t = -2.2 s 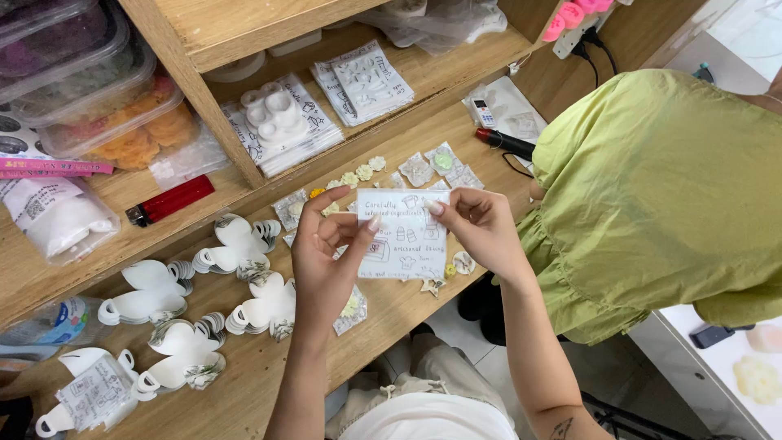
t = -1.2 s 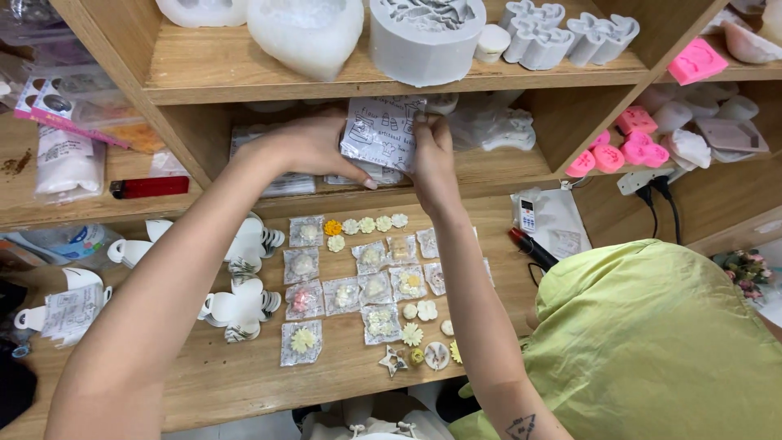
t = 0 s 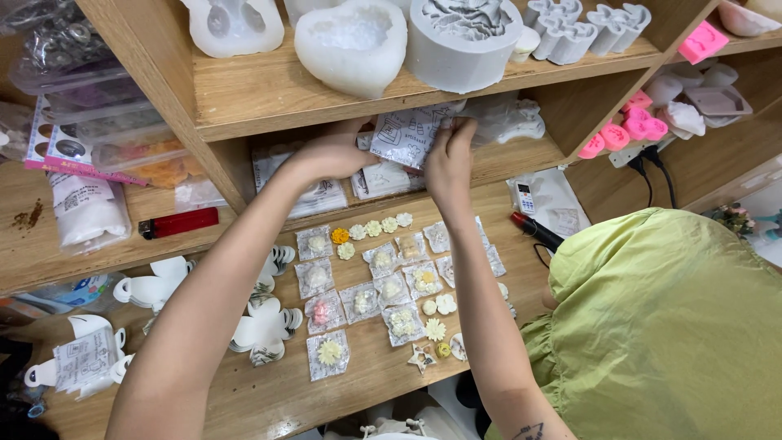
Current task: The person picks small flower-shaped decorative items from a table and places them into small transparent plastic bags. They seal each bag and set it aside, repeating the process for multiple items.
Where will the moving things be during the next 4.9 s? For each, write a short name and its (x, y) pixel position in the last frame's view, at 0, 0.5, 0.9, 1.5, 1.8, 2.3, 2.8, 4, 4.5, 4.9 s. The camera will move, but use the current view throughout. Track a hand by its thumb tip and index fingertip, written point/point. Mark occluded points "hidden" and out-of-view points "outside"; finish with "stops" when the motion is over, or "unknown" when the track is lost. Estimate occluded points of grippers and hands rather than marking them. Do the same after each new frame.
printed plastic bag: (409, 134) (418, 131) (411, 140) (385, 166) (407, 153) stops
white rectangular leaf mold: (385, 175) (386, 169) (380, 156) (372, 137) (389, 156) (393, 158) (392, 162) (460, 177) (440, 162) (455, 164)
left hand: (379, 162)/(373, 117) (382, 155)/(371, 117) (320, 89)/(317, 86) (357, 109)/(347, 96) (385, 150)/(366, 128) (393, 215)/(378, 126) (395, 221)/(371, 130) (385, 205)/(388, 116) (399, 197)/(400, 125) (381, 202)/(399, 110)
right hand: (448, 123)/(451, 124) (463, 118)/(462, 114) (447, 122)/(445, 116) (415, 132)/(418, 128) (413, 142)/(414, 142) (422, 135)/(427, 120) (405, 193)/(390, 135) (440, 155)/(430, 140) (439, 121)/(425, 133) (460, 124)/(446, 133)

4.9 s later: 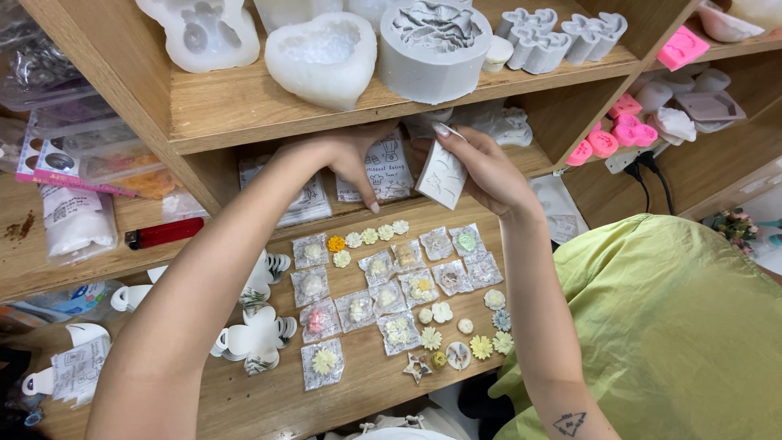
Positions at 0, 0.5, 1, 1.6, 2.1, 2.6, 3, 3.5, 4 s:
white rectangular leaf mold: (444, 174) (478, 205) (445, 262) (452, 258) (461, 227) (446, 226) (432, 219) (433, 214) (419, 343)
left hand: (371, 210)/(391, 121) (371, 207)/(397, 118) (365, 206)/(401, 123) (364, 206)/(368, 146) (371, 207)/(373, 145) (367, 203)/(370, 137) (369, 200)/(368, 137) (372, 200)/(364, 140) (376, 207)/(382, 115)
right hand: (446, 135)/(434, 143) (476, 152)/(458, 164) (414, 215)/(412, 208) (426, 199)/(434, 191) (455, 173)/(457, 185) (438, 168)/(442, 160) (421, 170)/(416, 169) (424, 168)/(419, 167) (421, 297)/(402, 307)

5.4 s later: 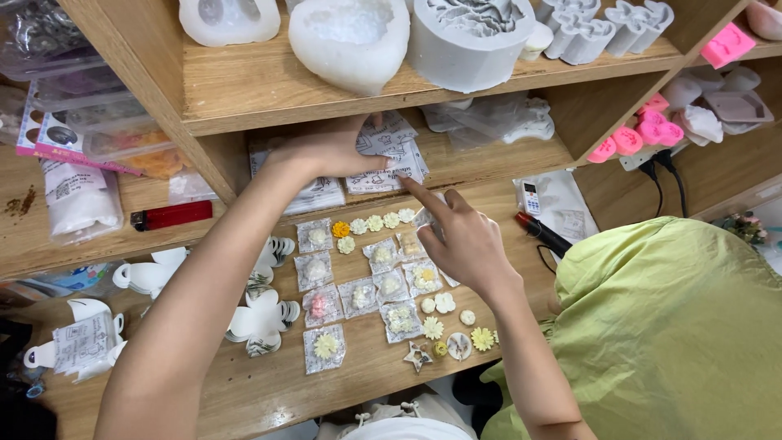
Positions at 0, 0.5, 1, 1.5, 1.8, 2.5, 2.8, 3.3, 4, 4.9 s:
printed plastic bag: (390, 152) (388, 150) (386, 149) (365, 179) stops
white rectangular leaf mold: (428, 220) (424, 223) (422, 221) (456, 208) (412, 138) (397, 134) (389, 140) (385, 146) (390, 143) (390, 159)
left hand: (388, 168)/(377, 128) (381, 171)/(366, 132) (373, 194)/(376, 139) (376, 201)/(372, 151) (378, 200)/(377, 139) (381, 185)/(367, 114) (383, 183)/(361, 112) (382, 195)/(366, 121) (387, 192)/(359, 112) (395, 194)/(376, 114)
right hand: (425, 228)/(404, 176) (420, 232)/(403, 176) (417, 231)/(402, 172) (450, 213)/(450, 151) (410, 125)/(432, 99) (402, 121)/(426, 84) (394, 137)/(408, 102) (390, 134)/(405, 100) (392, 141)/(423, 98) (421, 169)/(410, 143)

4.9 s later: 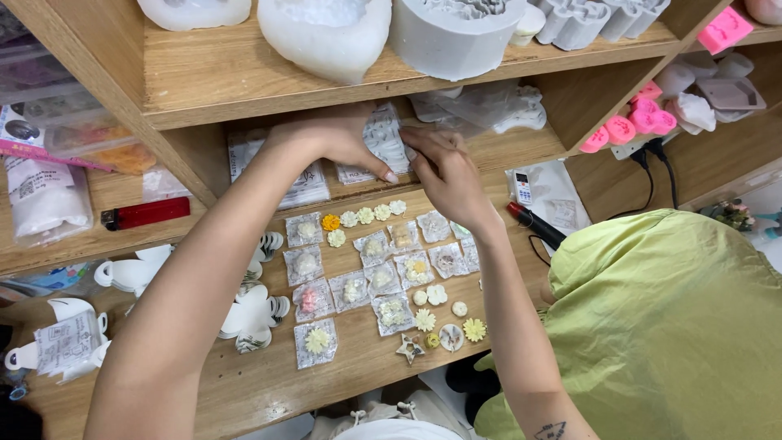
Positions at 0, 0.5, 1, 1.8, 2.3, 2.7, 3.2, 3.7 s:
left hand: (390, 184)/(371, 100) (383, 188)/(361, 104) (387, 189)/(368, 98) (318, 400)/(321, 401) (280, 308)/(310, 312) (349, 379)/(354, 369) (346, 359)/(349, 353) (357, 382)/(359, 374)
right hand: (417, 159)/(405, 132) (415, 150)/(412, 116) (425, 155)/(430, 119) (402, 313)/(398, 309) (351, 384)/(345, 375) (386, 356)/(385, 346) (422, 371)/(421, 359) (422, 281)/(428, 282)

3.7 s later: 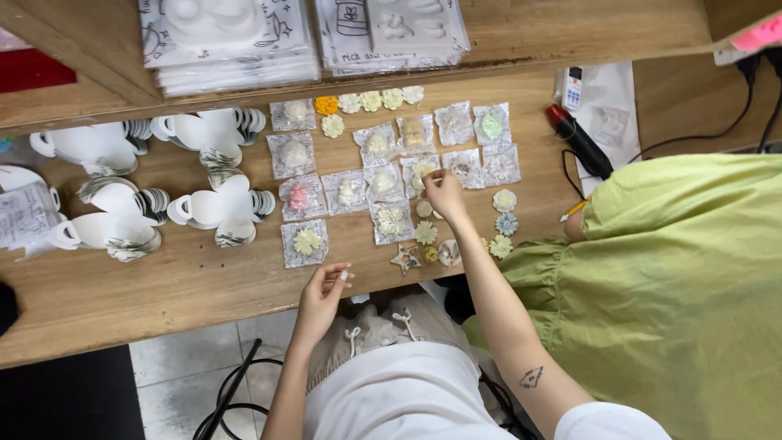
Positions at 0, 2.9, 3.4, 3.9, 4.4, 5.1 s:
printed plastic bag: (376, 143) (308, 241) (317, 221) (329, 198) (313, 267) (344, 262)
cream flower ornament: (376, 143) (295, 239) (307, 220) (318, 197) (307, 268) hidden
right hand: (422, 175)/(429, 175) (360, 230)/(347, 228) (372, 217)/(357, 204) (383, 200)/(371, 178) (353, 235)/(310, 234) (388, 222)/(402, 198)

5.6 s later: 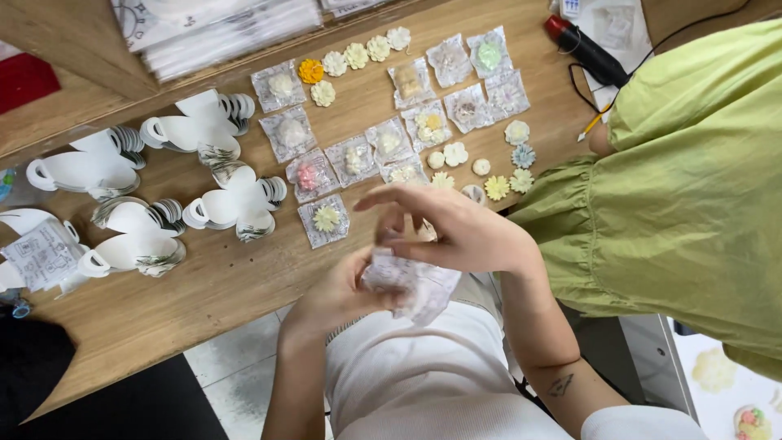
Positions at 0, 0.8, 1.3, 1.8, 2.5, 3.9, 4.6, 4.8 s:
printed plastic bag: (411, 284) (365, 225) (351, 232) (344, 236) (320, 297) (226, 292) (200, 311) (236, 305)
cream flower ornament: hidden hidden hidden hidden (299, 282) (249, 277) (365, 227) (361, 216)
left hand: (399, 294)/(406, 254) (383, 237)/(359, 210) (369, 238)/(349, 214) (351, 241)/(345, 219) (252, 251)/(309, 200) (122, 317)/(115, 257) (135, 339)/(124, 299) (170, 327)/(169, 286)
right hand: (396, 247)/(366, 200) (409, 228)/(407, 197) (389, 211)/(385, 198) (381, 199)/(379, 192) (343, 329)/(327, 339) (252, 305)/(256, 263) (370, 239)/(367, 214) (365, 232)/(363, 208)

